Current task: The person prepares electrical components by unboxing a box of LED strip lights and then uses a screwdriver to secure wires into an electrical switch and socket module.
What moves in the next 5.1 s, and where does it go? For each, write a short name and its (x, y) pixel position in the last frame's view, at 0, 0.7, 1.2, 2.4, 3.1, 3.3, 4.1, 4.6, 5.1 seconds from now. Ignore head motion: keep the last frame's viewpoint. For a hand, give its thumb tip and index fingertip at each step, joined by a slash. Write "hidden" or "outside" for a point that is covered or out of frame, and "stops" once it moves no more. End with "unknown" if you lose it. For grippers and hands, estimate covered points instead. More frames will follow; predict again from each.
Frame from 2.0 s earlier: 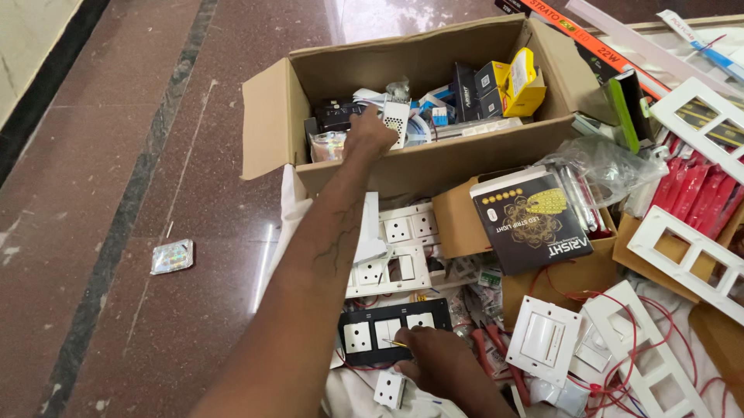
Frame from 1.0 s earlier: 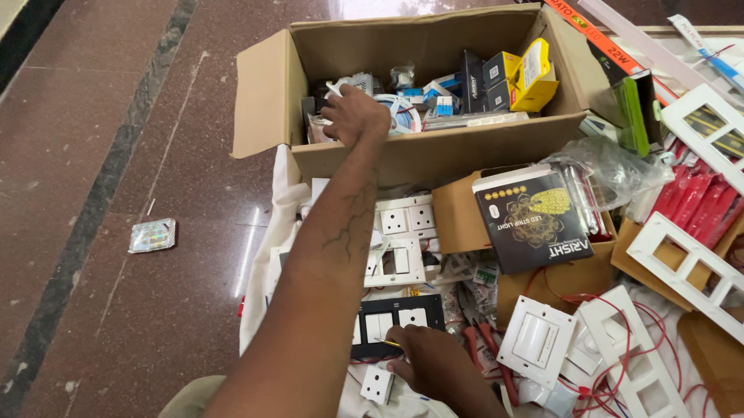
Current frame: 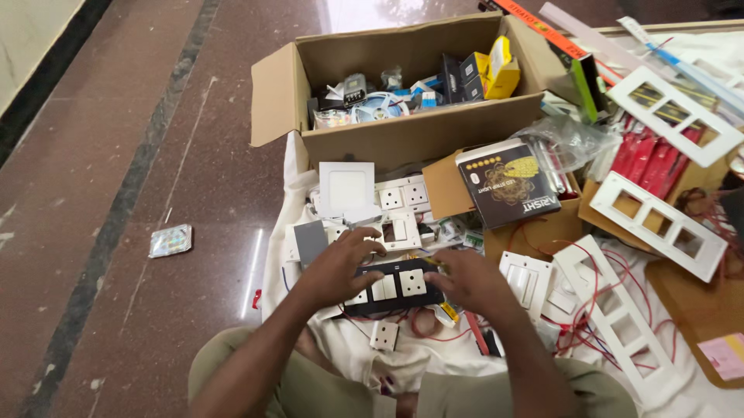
grey LED power supply carton: (312, 244) (312, 244) (312, 244) (312, 244) (312, 244) (312, 244) (326, 276) (340, 269) (285, 167)
small yellow screwdriver: hidden (478, 350) (467, 333) (417, 361) (440, 341) (442, 317) (450, 275) (443, 262) (445, 259)
black switch and socket plate: (386, 287) (386, 287) (386, 287) (386, 287) (386, 287) (386, 287) (386, 287) (376, 268) (379, 265)
left hand: (377, 279)/(377, 252) (418, 371)/(417, 340) (464, 361)/(431, 362) (437, 345)/(429, 324) (451, 365)/(435, 370) (446, 383)/(432, 367) (356, 257)/(326, 221) (361, 240)/(342, 229) (243, 163)/(253, 172)
right hand: (426, 276)/(433, 264) (464, 349)/(479, 349) (458, 349)/(473, 338) (414, 383)/(430, 355) (430, 358)/(436, 343) (427, 335)/(433, 324) (432, 278)/(443, 281) (425, 266)/(429, 268) (428, 261)/(435, 277)

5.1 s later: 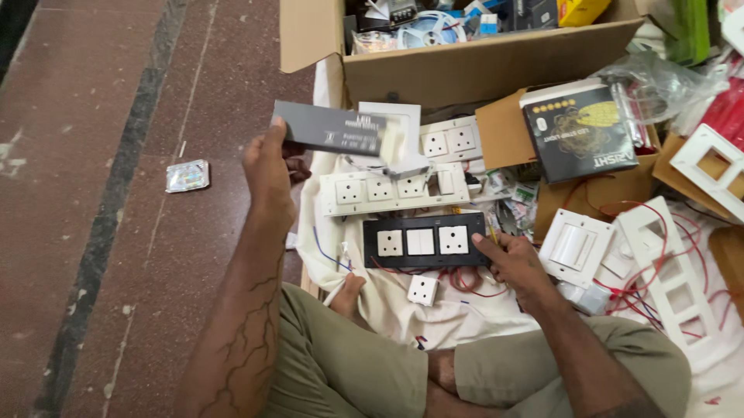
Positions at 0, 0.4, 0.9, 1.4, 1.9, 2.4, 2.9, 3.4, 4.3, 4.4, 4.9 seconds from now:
perforated metal LED power supply: (402, 9) (402, 9) (402, 9) (402, 9) (402, 9) (402, 9) (414, 93) (430, 205) (418, 218) (420, 216) hidden
grey LED power supply carton: (335, 130) (405, 155) (475, 204) (474, 201) (434, 186) (385, 163) (364, 151) (354, 156) (390, 169) (390, 166) (414, 169)
small yellow screwdriver: (494, 237) (505, 232) hidden hidden hidden outside (443, 98) (489, 238) (453, 243) (460, 239) (462, 236)
left hand: (284, 124)/(291, 134) (362, 153)/(363, 157) (387, 198)/(365, 165) (393, 206)/(384, 171) (445, 185)/(451, 168) (374, 135)/(387, 148) (331, 139)/(381, 143) (313, 146)/(357, 138) (359, 145)/(390, 144) (364, 146)/(402, 150) (385, 150)/(421, 153)
right hand: (477, 239)/(480, 255) (484, 233)/(493, 231) (496, 239)/(495, 242) (496, 231)/(491, 226) (474, 219)/(464, 228) (391, 22)/(419, 17) unknown

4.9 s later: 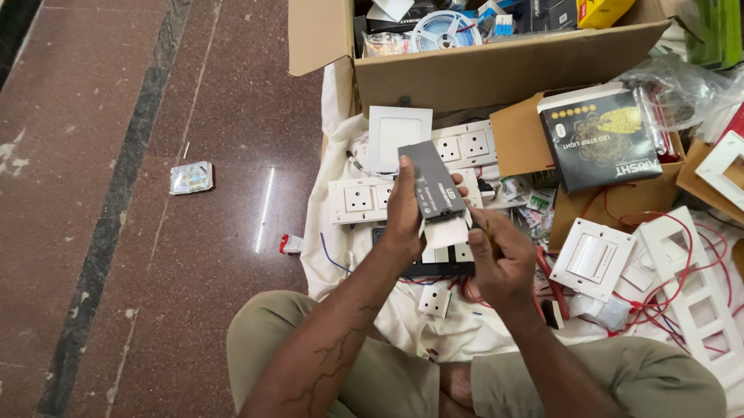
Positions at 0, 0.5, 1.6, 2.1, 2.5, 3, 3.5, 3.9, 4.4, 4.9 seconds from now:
grey LED power supply carton: (431, 182) (427, 186) (434, 174) (445, 162) (455, 158) (457, 161) (459, 166) (457, 170) (489, 167) hidden
small yellow screwdriver: (480, 255) (482, 252) hidden hidden (505, 243) (510, 243) (479, 264) (507, 247) (541, 164) (590, 47)
left hand: (400, 159)/(438, 161) (417, 169)/(414, 164) (431, 164)/(411, 151) (460, 226)/(415, 119) (461, 216)/(422, 123) (449, 177)/(429, 133) (454, 183)/(427, 140) (458, 192)/(426, 150) (472, 199)/(466, 159) (450, 184)/(459, 191)
right hand: (467, 230)/(472, 209) (446, 235)/(469, 209) (455, 240)/(455, 221) (468, 233)/(467, 221) (468, 228)/(476, 216) (471, 223)/(483, 217) (464, 235)/(473, 221) (467, 221)/(496, 210) (466, 228)/(500, 191) (540, 43)/(527, 63)

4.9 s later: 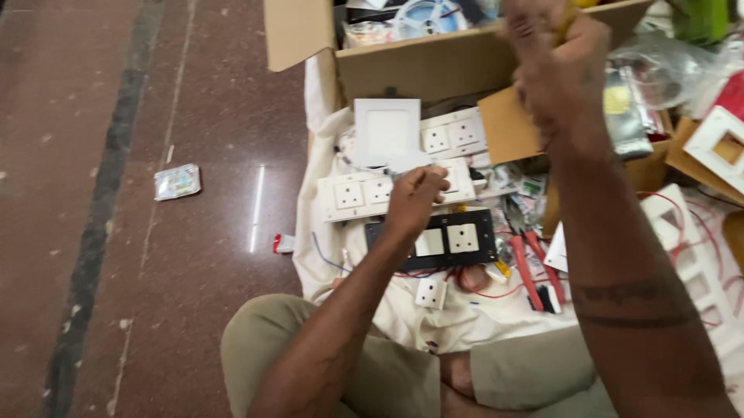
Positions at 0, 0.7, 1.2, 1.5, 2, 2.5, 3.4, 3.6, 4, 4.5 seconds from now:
small yellow screwdriver: (565, 20) (484, 199) (452, 271) (447, 274) (451, 273) (444, 271) (452, 260) (502, 222) (493, 232) (503, 238)
black switch and socket plate: (430, 242) (430, 242) (430, 249) (425, 250) (426, 250) (419, 249) (415, 247) (421, 250) (423, 253) (429, 254)
left hand: (438, 170)/(449, 177) (458, 201)/(453, 205) (447, 255)/(452, 229) (446, 256)/(450, 230) (444, 256)/(449, 230) (438, 253)/(445, 227) (438, 251)/(444, 225) (428, 246)/(433, 221) (426, 261)/(428, 231) (407, 254)/(410, 222)
right hand: (514, 19)/(505, 41) (446, 296)/(449, 282) (453, 289)/(464, 281) (451, 291)/(462, 284) (452, 288)/(460, 282) (450, 285)/(456, 280) (455, 264)/(455, 261) (481, 223)/(487, 224) (474, 241)/(486, 247) (487, 245)/(494, 250)

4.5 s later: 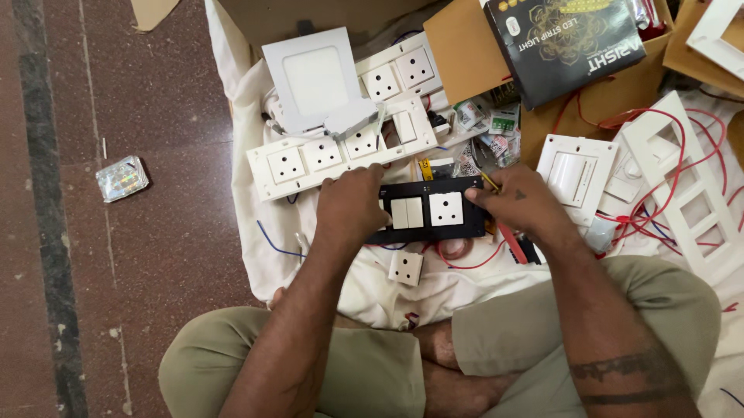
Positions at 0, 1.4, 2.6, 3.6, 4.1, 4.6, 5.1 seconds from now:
small yellow screwdriver: (489, 182) (520, 171) (572, 169) hidden hidden (494, 138) (503, 137)
black LED strip light box: (565, 38) (565, 38) (564, 12) (422, 138) (407, 172) (421, 139) (433, 141)
left hand: (379, 221)/(378, 182) (424, 245)/(403, 195) (424, 221)/(408, 183) (387, 147)/(386, 125) (364, 123)/(384, 123) (356, 115)/(355, 123) (409, 155)/(396, 149)
right hand: (470, 194)/(481, 197) (494, 197)/(511, 178) (565, 103)/(561, 114) (486, 135)/(474, 167) (429, 191)/(430, 195) (466, 138)/(453, 146) (469, 131)/(460, 144)

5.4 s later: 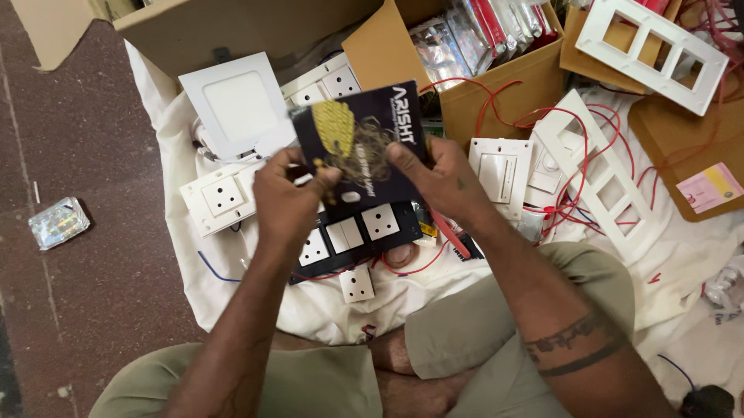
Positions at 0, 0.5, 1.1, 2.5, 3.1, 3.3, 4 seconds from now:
small yellow screwdriver: (435, 144) (443, 143) (439, 147) outside hidden hidden hidden
black LED strip light box: (360, 147) (346, 126) (333, 136) (271, 124) (293, 127) (307, 135) (332, 246)
blue and white LED strip reel: hidden hidden outside outside outside outside (428, 184)
left hand: (337, 170)/(320, 160) (307, 143)/(294, 143) (304, 144)/(300, 139) (344, 169)/(197, 78) (366, 183)/(283, 103) (371, 190)/(297, 113) (336, 164)/(317, 128)
right hand: (394, 150)/(395, 164) (409, 148)/(411, 161) (411, 151)/(412, 162) outside unknown

